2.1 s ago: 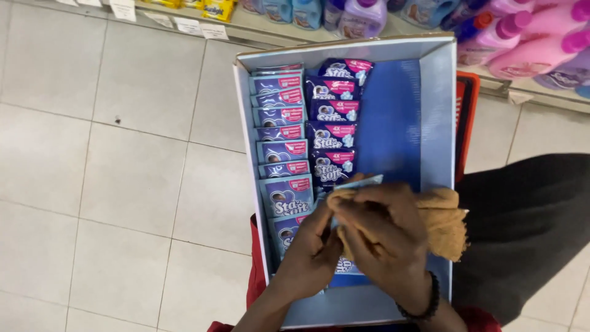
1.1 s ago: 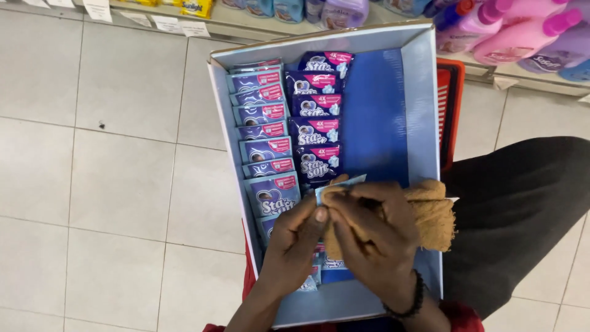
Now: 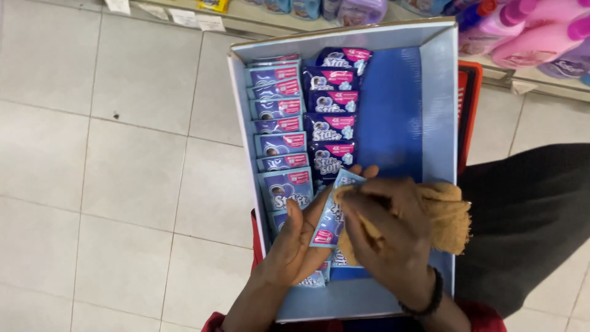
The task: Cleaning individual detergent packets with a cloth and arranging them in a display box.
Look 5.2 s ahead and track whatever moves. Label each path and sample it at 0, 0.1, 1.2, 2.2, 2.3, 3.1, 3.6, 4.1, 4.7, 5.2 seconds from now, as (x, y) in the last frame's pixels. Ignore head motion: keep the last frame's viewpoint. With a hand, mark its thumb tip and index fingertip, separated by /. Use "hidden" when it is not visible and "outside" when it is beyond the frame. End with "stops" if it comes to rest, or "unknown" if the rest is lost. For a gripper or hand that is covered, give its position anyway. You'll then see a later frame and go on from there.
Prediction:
brown cleaning cloth: (438, 219) (430, 216) (423, 216) (419, 222) (418, 219) (418, 217) (430, 217) (440, 214) (446, 218) (467, 230)
light blue Sta-soft packet: (334, 210) (340, 199) (332, 195) (314, 189) (314, 191) (316, 198) (323, 205) (328, 204) (329, 209) (336, 215)
left hand: (293, 201)/(359, 173) (289, 198)/(356, 170) (281, 191)/(349, 162) (252, 192)/(312, 142) (264, 198)/(311, 142) (297, 205)/(319, 145) (307, 210)/(337, 160) (334, 231)/(342, 197) (340, 227)/(356, 189) (329, 226)/(347, 195)
right hand: (344, 203)/(343, 194) (333, 221)/(330, 217) (320, 218)/(322, 211) (300, 234)/(300, 235) (308, 232)/(308, 227) (323, 233)/(322, 229) (330, 223)/(330, 221) (335, 213)/(337, 208) (346, 208)/(345, 207) (373, 182)/(379, 187)

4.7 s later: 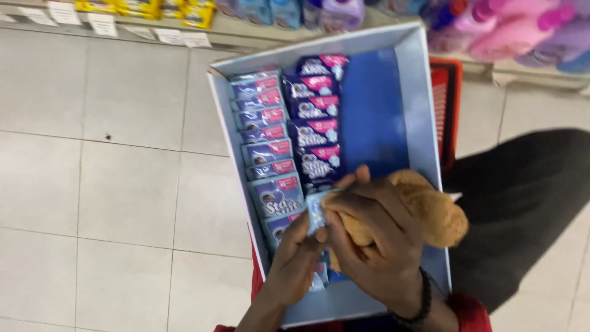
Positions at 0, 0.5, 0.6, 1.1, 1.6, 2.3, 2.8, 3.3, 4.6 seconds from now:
brown cleaning cloth: (426, 210) (448, 220) (443, 216) (433, 211) (417, 216) (424, 226) (415, 274) (428, 219) (414, 215)
light blue Sta-soft packet: (318, 210) (327, 216) (323, 216) (314, 213) (298, 204) (294, 200) (370, 229) (318, 208) (326, 199)
left hand: (329, 227)/(343, 190) (320, 227)/(337, 196) (317, 226)/(331, 203) (317, 245)/(303, 221) (283, 209)/(308, 157) (288, 211)/(294, 156) (371, 302)/(376, 208) (302, 211)/(337, 171) (275, 224)/(346, 171)
right hand: (331, 208)/(330, 207) (357, 181)/(362, 185) (351, 193)/(356, 195) (338, 205)/(342, 209) (324, 228)/(326, 227) (337, 233)/(335, 218) (391, 220)/(384, 224) (335, 217)/(344, 200) (313, 229)/(313, 221)

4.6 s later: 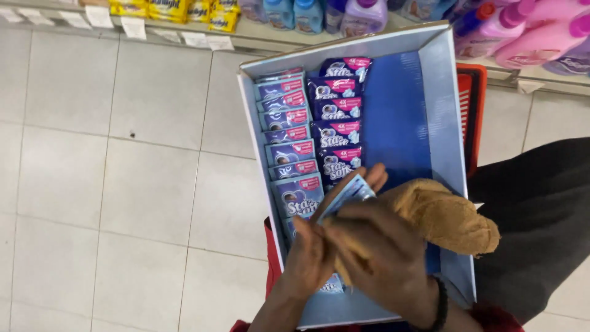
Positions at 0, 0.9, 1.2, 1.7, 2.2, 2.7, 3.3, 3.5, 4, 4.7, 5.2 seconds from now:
brown cleaning cloth: (435, 217) (444, 222) (447, 226) (446, 221) (415, 198) (410, 198) (451, 235) (470, 226) (471, 228) (429, 229) (438, 244)
light blue Sta-soft packet: (346, 198) (321, 196) (317, 206) (319, 207) (325, 216) (318, 212) (477, 164) (505, 142) hidden hidden hidden
left hand: (297, 221)/(365, 171) (313, 198)/(322, 158) (309, 201)/(337, 161) (305, 202)/(348, 164) (327, 220)/(354, 184) (307, 212)/(342, 168) (340, 211)/(348, 181) (337, 206)/(342, 184) (363, 224)/(384, 203) (356, 231)/(373, 219) (362, 232)/(375, 217)
right hand: (332, 228)/(332, 220) (350, 234)/(351, 228) (355, 221)/(353, 215) (346, 220)/(346, 213) (351, 203)/(355, 204) (360, 218)/(361, 212) (490, 183)/(483, 186) (526, 164)/(509, 168) (530, 169)/(505, 155) (431, 224)/(464, 202) (469, 247)/(463, 237)

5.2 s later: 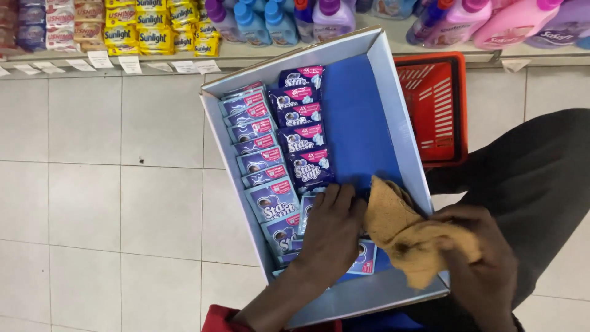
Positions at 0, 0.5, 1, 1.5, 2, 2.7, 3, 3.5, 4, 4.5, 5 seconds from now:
brown cleaning cloth: (413, 235) (442, 231) (365, 212) (350, 225) (380, 214) (371, 216) (370, 218) (374, 218) (370, 218) (372, 220) (378, 222)
light blue Sta-soft packet: hidden (333, 194) (312, 211) (312, 220) (323, 206) (314, 212) (307, 214) (320, 210) (305, 212) (295, 220) (310, 222)
left hand: (345, 232)/(355, 215) (315, 197)/(325, 170) (304, 215)/(325, 168) (290, 229)/(335, 173) (283, 230)/(336, 175) (259, 227)/(328, 169) (246, 224)/(316, 167) (260, 226)/(322, 170) (267, 234)/(309, 167) (290, 235)/(303, 168) (286, 231)/(317, 168)
right hand: (441, 236)/(437, 226) (484, 192)/(466, 202) (373, 197)/(392, 182) (329, 209)/(330, 202) (323, 239)/(325, 236) (302, 258)/(299, 250) (304, 259)/(301, 252) (301, 253)/(298, 246) (310, 259)/(303, 254) (322, 256)/(316, 249) (343, 248)/(332, 230)

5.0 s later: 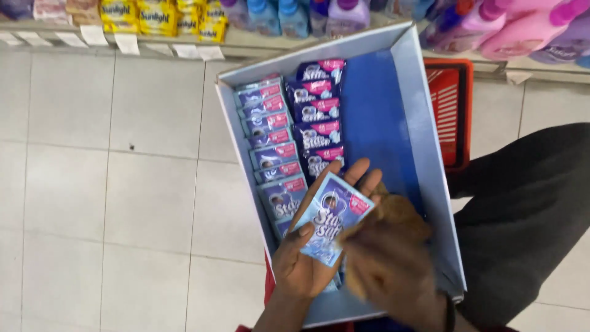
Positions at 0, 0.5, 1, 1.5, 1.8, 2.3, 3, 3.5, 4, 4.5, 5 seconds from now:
brown cleaning cloth: (392, 221) (386, 237) (388, 225) (399, 212) (400, 214) (371, 231) (395, 256) (397, 211) (398, 203) (383, 200) (390, 197)
light blue Sta-soft packet: (333, 219) (339, 222) (342, 227) (335, 215) (343, 210) (342, 234) (361, 212) (334, 206) (341, 209) (338, 221) (347, 218)
left hand: (309, 228)/(336, 163) (318, 234)/(357, 176) (334, 238)/(360, 185) (303, 226)/(348, 168) (310, 227)/(355, 172) (322, 235)/(359, 182) (314, 212)/(335, 174) (309, 209)/(347, 168) (343, 237)/(343, 212) (324, 220)/(355, 199) (319, 218)/(363, 180)
right hand: (354, 247)/(344, 228) (381, 219)/(375, 214) (372, 213)/(370, 208) (338, 241)/(329, 234) (335, 239)/(326, 233) (356, 207)/(351, 199) (383, 219)/(393, 219) (341, 231)/(337, 223) (353, 215)/(346, 214) (360, 201)/(358, 199) (373, 200)/(378, 203)

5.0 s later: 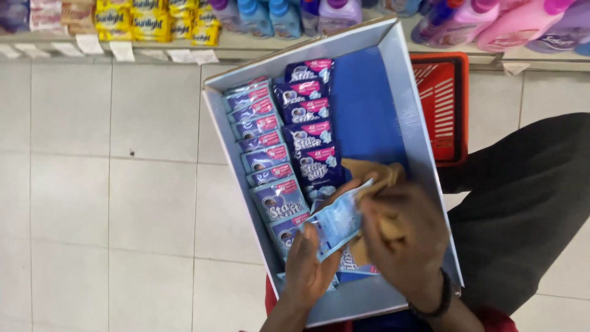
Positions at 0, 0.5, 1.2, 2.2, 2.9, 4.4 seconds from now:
brown cleaning cloth: (380, 198) (380, 199) (396, 205) (387, 207) (380, 207) (464, 137)
light blue Sta-soft packet: (336, 221) (323, 215) (330, 216) (330, 203) (336, 224) (403, 111)
left hand: (307, 223)/(353, 182) (294, 223)/(342, 183) (311, 230)/(349, 174) (301, 219)/(333, 180) (313, 216)/(343, 204) (329, 201)/(336, 186)
right hand: (363, 202)/(368, 205) (354, 218)/(360, 214) (342, 224)/(340, 226) (323, 243)/(322, 240) (358, 229)/(361, 223) (480, 101)/(476, 99)

